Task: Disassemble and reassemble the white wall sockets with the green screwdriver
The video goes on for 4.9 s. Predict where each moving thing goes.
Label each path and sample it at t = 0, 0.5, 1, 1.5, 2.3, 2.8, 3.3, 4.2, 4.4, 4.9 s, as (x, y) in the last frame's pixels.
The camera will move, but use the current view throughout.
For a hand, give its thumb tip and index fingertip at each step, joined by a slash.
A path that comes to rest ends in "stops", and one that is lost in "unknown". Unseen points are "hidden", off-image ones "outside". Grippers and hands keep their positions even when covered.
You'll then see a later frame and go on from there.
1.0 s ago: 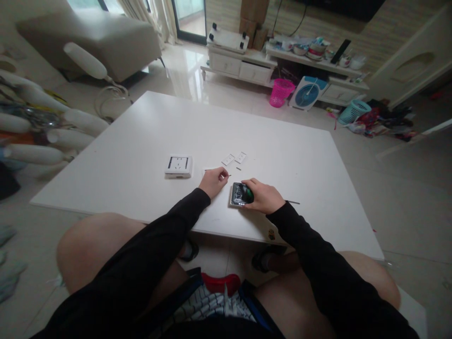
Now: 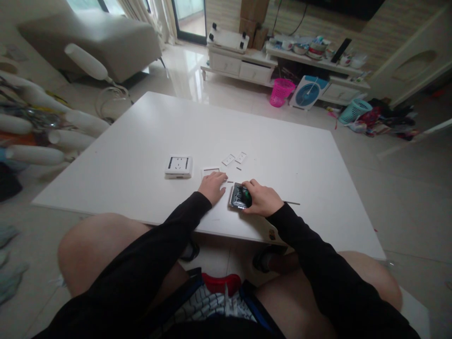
green screwdriver: (254, 196) (269, 193) (262, 208) (262, 209) (277, 186) (274, 189) (271, 191) (266, 180) (268, 178) (300, 196)
black switch module: (240, 196) (251, 178) (249, 183) (248, 185) (259, 163) (258, 173) (254, 173) (249, 173) stops
white square faceplate frame: (179, 165) (179, 165) (179, 165) (179, 165) (179, 165) (179, 165) (179, 165) (179, 165) (179, 165) (153, 154)
left hand: (224, 188)/(228, 182) (221, 188)/(223, 184) (233, 183)/(236, 177) (233, 185)/(234, 180) (217, 174)/(218, 170) (216, 192)/(222, 184) (212, 192)/(214, 190) (210, 181)/(212, 171) (198, 168)/(201, 159) (160, 165)/(159, 149)
right hand: (243, 209)/(242, 188) (254, 182)/(249, 177) (258, 172)/(239, 185) (253, 172)/(239, 187) (267, 167)/(272, 167) (262, 174)/(267, 174) (260, 173)/(260, 174) (257, 181)/(259, 179) (259, 180)/(259, 179) (286, 191)/(285, 191)

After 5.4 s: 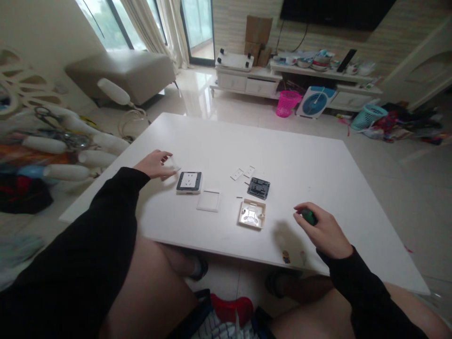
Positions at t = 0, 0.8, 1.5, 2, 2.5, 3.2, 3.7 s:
green screwdriver: (309, 218) (296, 221) (292, 219) (291, 220) stops
white square faceplate frame: (170, 166) (193, 182) stops
small white rocker cover: (237, 174) (237, 174) (239, 170) (228, 159) (182, 154) (178, 160) (175, 163)
small white rocker cover: (249, 171) (249, 171) (249, 171) (236, 163) (230, 161) (206, 158) (189, 163)
left hand: (176, 174)/(172, 159) (198, 192)/(202, 169) (245, 177)/(250, 174) (227, 164)/(230, 163) (191, 154)/(190, 149) (205, 165)/(206, 156) (244, 187)/(253, 172)
right hand: (294, 214)/(294, 212) (285, 220)/(284, 217) (284, 218)/(282, 217) (283, 218)/(283, 219) (281, 219)/(281, 219) stops

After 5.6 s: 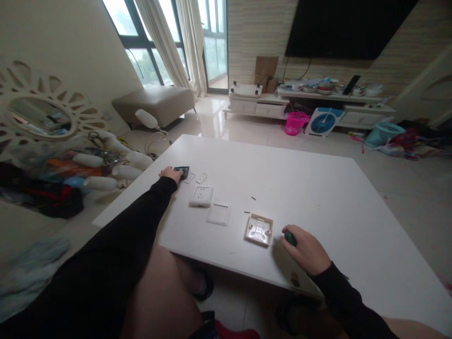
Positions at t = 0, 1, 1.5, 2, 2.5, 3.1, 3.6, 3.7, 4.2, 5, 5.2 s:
beige mounting box: (258, 230) (258, 230) (258, 230) (260, 232) (225, 181) (178, 188) stops
white wall socket: (201, 196) (201, 196) (201, 196) (201, 196) (201, 196) (201, 196) (201, 196) (201, 196) (204, 197) (243, 212) (248, 224)
white square faceplate frame: (201, 194) (201, 194) (201, 194) (201, 194) (201, 194) (201, 194) (201, 194) (201, 194) (204, 196) (244, 211) (248, 223)
left hand: (185, 163)/(183, 164) (248, 211)/(248, 211) (245, 208)/(247, 211) (255, 221)/(255, 225) (216, 178)/(217, 179) (170, 191)/(169, 190) (173, 181)/(173, 177) (173, 180)/(174, 174) (198, 208)/(206, 188) (238, 225)/(241, 203) (244, 238)/(247, 216)

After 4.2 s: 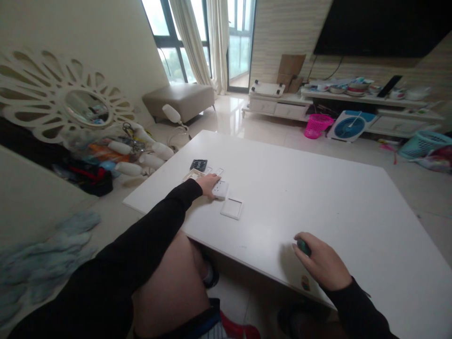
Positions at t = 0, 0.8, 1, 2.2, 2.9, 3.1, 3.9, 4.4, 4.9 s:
green screwdriver: (304, 247) (304, 247) (304, 247) (304, 248) (303, 246) (299, 244) (287, 236) stops
white wall socket: (220, 190) (258, 209) (261, 221) (258, 219) (258, 219) (259, 219) (270, 228) stops
white square faceplate frame: (220, 189) (258, 208) (261, 220) (258, 218) (258, 218) (259, 218) (270, 228) stops
white square faceplate frame: (232, 208) (232, 208) (232, 208) (235, 211) (221, 189) stops
left hand: (214, 199)/(222, 182) (252, 220)/(256, 199) (256, 233)/(261, 213) (227, 222)/(240, 203) (233, 215)/(245, 193) (252, 232)/(260, 209) (262, 240)/(269, 217) stops
right hand: (294, 244)/(294, 244) (294, 243)/(294, 244) (294, 244)/(294, 243) (295, 245)/(295, 244) (294, 244)/(293, 242) (291, 242)/(289, 236) (274, 243)/(277, 223) (277, 243)/(276, 222) (278, 244)/(276, 224)

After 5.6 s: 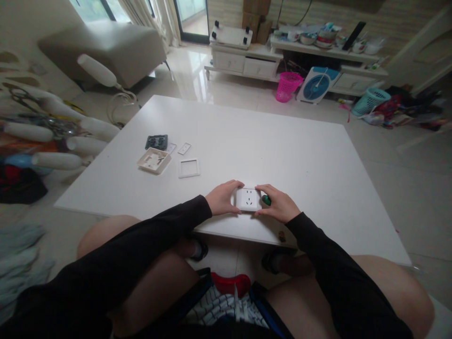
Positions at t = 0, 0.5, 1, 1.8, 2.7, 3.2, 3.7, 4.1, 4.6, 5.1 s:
green screwdriver: (266, 200) (267, 200) (267, 200) (283, 188) (271, 202) (266, 204) stops
white square faceplate frame: (248, 198) (248, 199) (248, 199) (263, 182) (276, 183) stops
white square faceplate frame: (189, 168) (189, 168) (189, 168) (190, 165) (247, 198) stops
left hand: (241, 214)/(245, 189) (241, 213)/(246, 189) (241, 213)/(246, 192) (208, 174)/(207, 163) (242, 211)/(241, 210) (244, 218)/(252, 197) (242, 215)/(248, 191) (242, 214)/(248, 195) (243, 218)/(247, 190) (244, 217)/(247, 191)
right hand: (255, 213)/(254, 189) (256, 211)/(254, 188) (256, 213)/(254, 189) (266, 194)/(274, 178) (255, 216)/(256, 185) (254, 215)/(252, 190) stops

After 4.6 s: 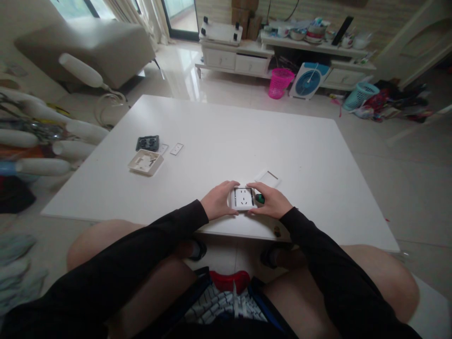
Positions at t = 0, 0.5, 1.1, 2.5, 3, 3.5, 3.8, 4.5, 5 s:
green screwdriver: (260, 199) (260, 198) (260, 197) (264, 198) (264, 198) (263, 198) (264, 197) (266, 196) (273, 191)
white square faceplate frame: (242, 198) (242, 198) (242, 195) (243, 198) (244, 199) (245, 200) (245, 198) (244, 195) (206, 170)
left hand: (238, 216)/(240, 188) (238, 215)/(240, 189) (239, 210)/(238, 186) (240, 215)/(241, 191) (239, 213)/(243, 190) (239, 214)/(246, 191) (238, 213)/(244, 189) (239, 208)/(242, 184) (206, 177)/(203, 159)
right hand: (250, 210)/(246, 187) (249, 212)/(247, 187) (249, 206)/(246, 184) (254, 210)/(248, 187) (255, 210)/(249, 190) (255, 211)/(250, 191) (255, 211)/(250, 190) (253, 209)/(251, 183) (266, 194)/(269, 192)

